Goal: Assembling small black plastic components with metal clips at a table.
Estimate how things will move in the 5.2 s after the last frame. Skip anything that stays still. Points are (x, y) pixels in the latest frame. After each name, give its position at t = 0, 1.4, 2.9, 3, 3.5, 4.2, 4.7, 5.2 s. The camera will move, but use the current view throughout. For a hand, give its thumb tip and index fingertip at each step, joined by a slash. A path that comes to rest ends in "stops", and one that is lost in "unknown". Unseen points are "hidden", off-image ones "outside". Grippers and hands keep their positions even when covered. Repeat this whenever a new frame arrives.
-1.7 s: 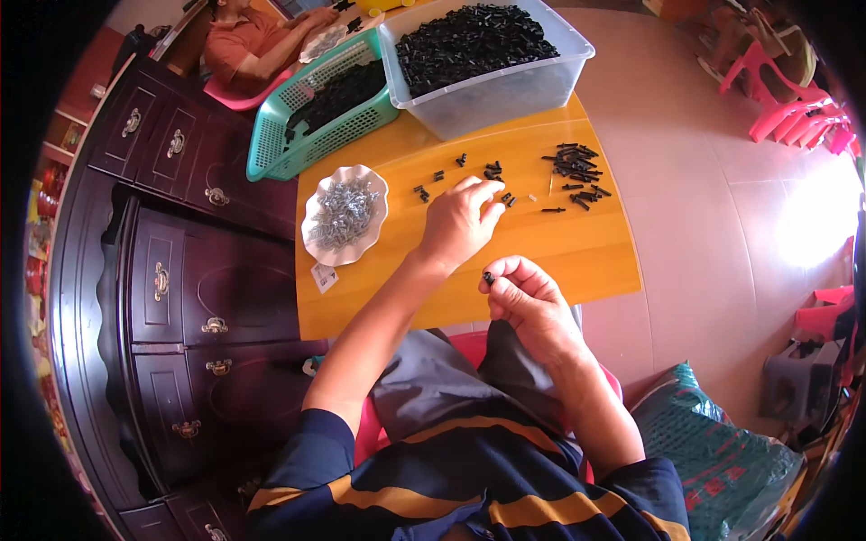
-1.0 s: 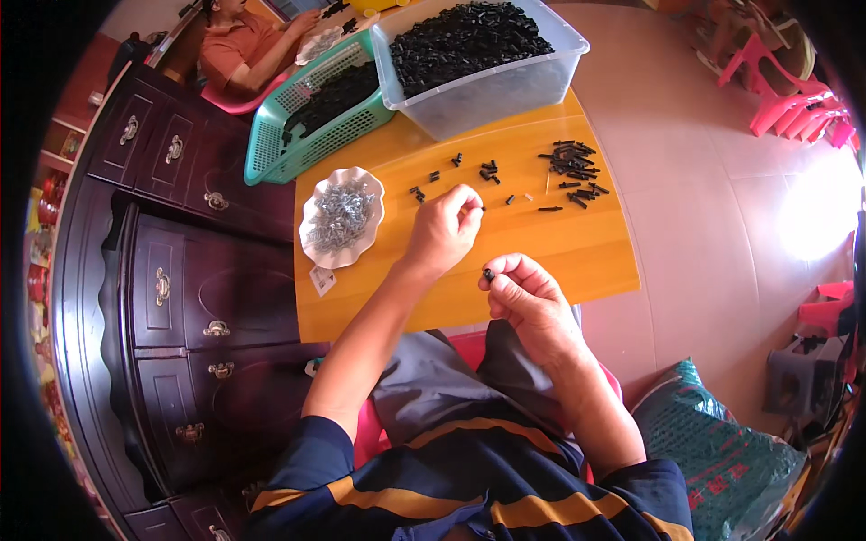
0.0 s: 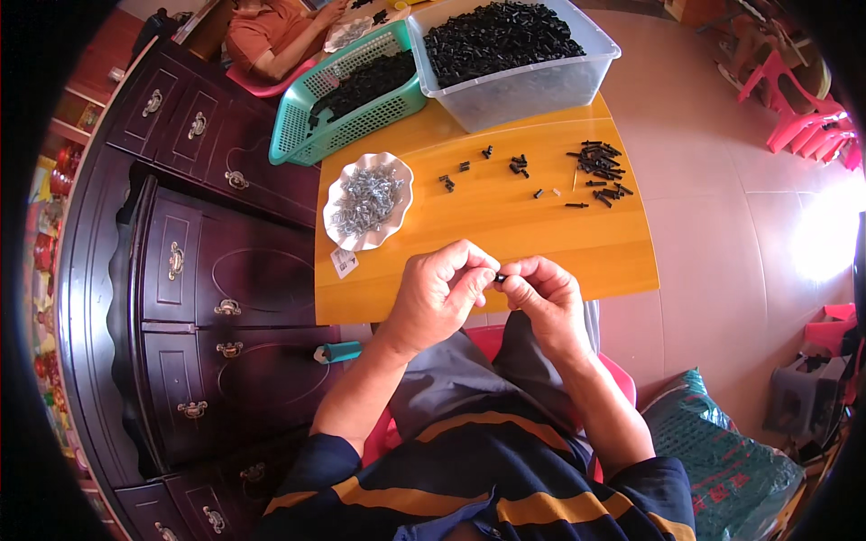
black plastic tube housing: (501, 279) (504, 280) (499, 311) (500, 312) (495, 300) (501, 296) (488, 269) hidden
small black plastic plunger: (495, 276) (498, 282) (503, 298) (503, 300) (495, 290) (498, 286) hidden hidden
left hand: (488, 270)/(490, 272) (488, 284)/(493, 275) (505, 329)/(516, 274) (504, 333)/(518, 283) (500, 314)/(498, 280) (504, 305)/(501, 278) (488, 278)/(492, 265) (369, 129)/(359, 90)
right hand: (507, 282)/(503, 274) (512, 285)/(511, 272) (513, 295)/(506, 266) (512, 298)/(505, 267) (526, 265)/(518, 258) (536, 256)/(530, 251) stops

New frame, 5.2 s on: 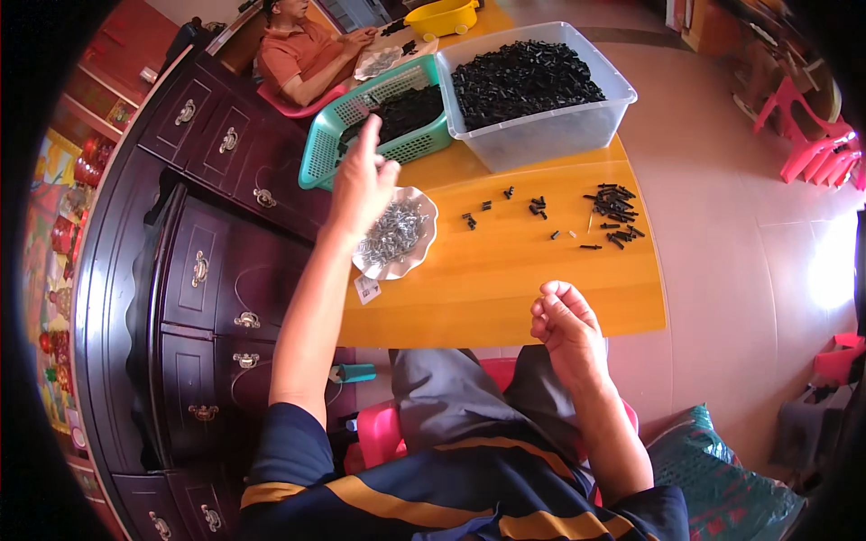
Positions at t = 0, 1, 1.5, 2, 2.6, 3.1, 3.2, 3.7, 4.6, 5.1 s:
black plastic tube housing: (533, 210) (549, 255) (557, 280) (564, 286) (563, 282) (564, 281) (566, 283) (544, 293) (534, 304) (550, 287)
tiny metal spring: (572, 234) (572, 234) (572, 234) (572, 234) (573, 232) (562, 234) (556, 245) (540, 291) hidden hidden
left hand: (399, 165)/(391, 126) (520, 229)/(517, 225) (553, 281)/(550, 279) (561, 283)/(560, 282) (569, 235)/(569, 231) (557, 235)/(552, 233) (550, 243)/(546, 240) (532, 290)/(528, 284) (530, 306)/(532, 294) (544, 249)/(540, 234)
right hand: (553, 295)/(548, 291) (544, 299)/(539, 295) (567, 288)/(551, 291) (568, 287)/(557, 288) (568, 290)/(560, 275) (569, 286)/(558, 273) (571, 286)/(559, 274) (553, 295)/(549, 289) (540, 304)/(535, 303) (561, 292)/(554, 286)

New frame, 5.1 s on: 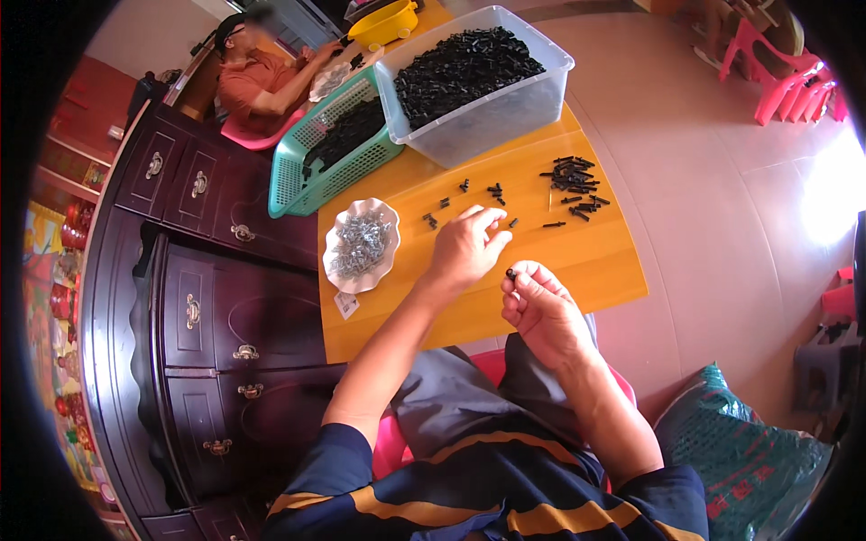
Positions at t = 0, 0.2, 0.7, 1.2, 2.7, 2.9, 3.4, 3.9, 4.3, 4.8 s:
black plastic tube housing: (510, 273) (512, 272) (506, 277) (490, 296) (488, 334) (488, 330) (496, 335) (493, 325) (468, 325) hidden
small black plastic plunger: (513, 223) (515, 221) (476, 266) (475, 299) (485, 324) (484, 323) (489, 328) (488, 319) (465, 320) hidden
left hand: (508, 235)/(501, 221) (513, 227)/(509, 215) (469, 269)/(469, 263) (471, 299)/(468, 289) (497, 356)/(504, 305) (497, 350)/(504, 305) (503, 347)/(506, 311) (500, 332)/(492, 306) (470, 335)/(471, 318) (319, 173)/(315, 142)
right hand: (524, 276)/(516, 271) (525, 275)/(519, 269) (519, 278)/(513, 273) (502, 292)/(493, 291) (502, 313)/(478, 320) (502, 314)/(477, 322) (509, 314)/(499, 336) (511, 296)/(489, 317) (532, 268)/(516, 284) (526, 275)/(515, 289)

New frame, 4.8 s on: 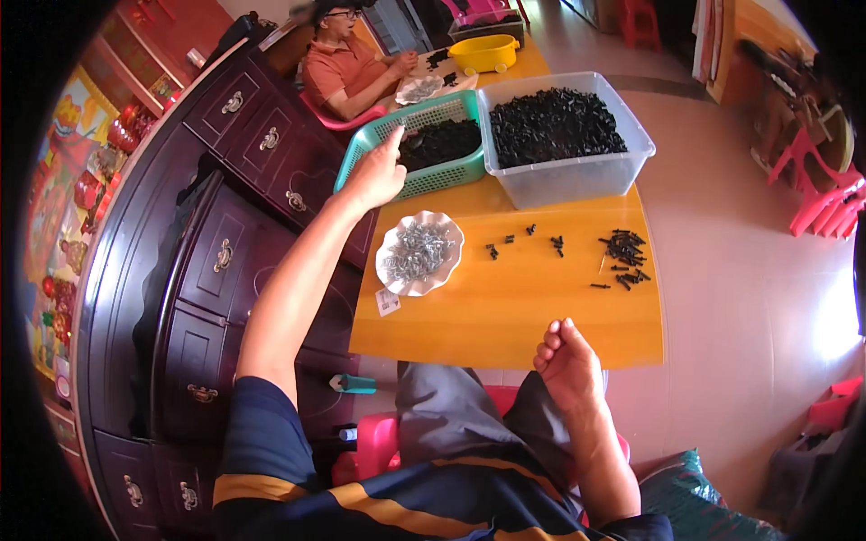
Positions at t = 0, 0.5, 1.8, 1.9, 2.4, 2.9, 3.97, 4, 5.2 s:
left hand: (408, 173)/(413, 143) (443, 285)/(449, 278) outside outside outside (326, 510)/(327, 508) (453, 479)/(462, 478) (455, 479)/(464, 477) (448, 465)/(458, 468)
right hand: (570, 321)/(558, 331) (564, 319)/(551, 329) (520, 442)/(525, 437) (515, 436)/(520, 431) (517, 453)/(518, 448) (564, 470)/(539, 454) (505, 444)/(502, 433) (503, 441)/(499, 431) (527, 458)/(524, 450)

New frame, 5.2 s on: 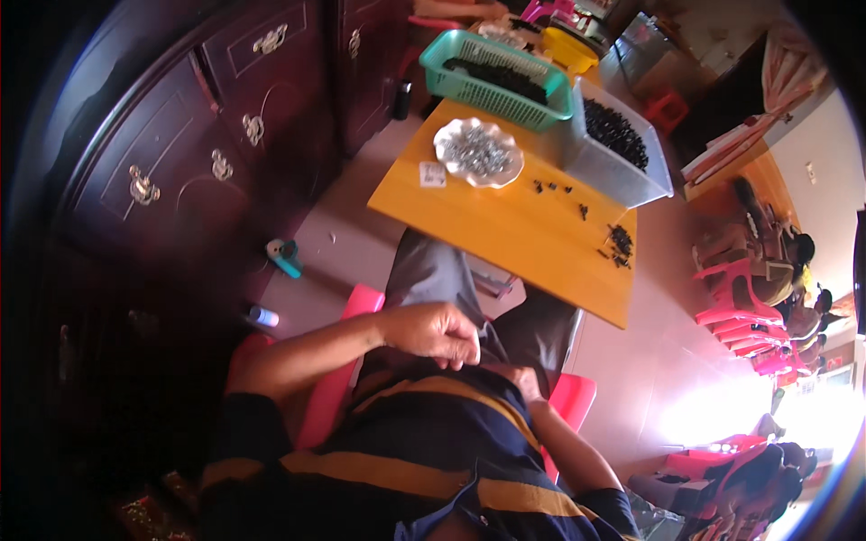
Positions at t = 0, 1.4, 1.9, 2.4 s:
left hand: (475, 355)/(470, 363) outside unknown
right hand: (484, 382)/(480, 374) (475, 373)/(473, 358) (522, 355)/(516, 338) (764, 429)/(760, 429)

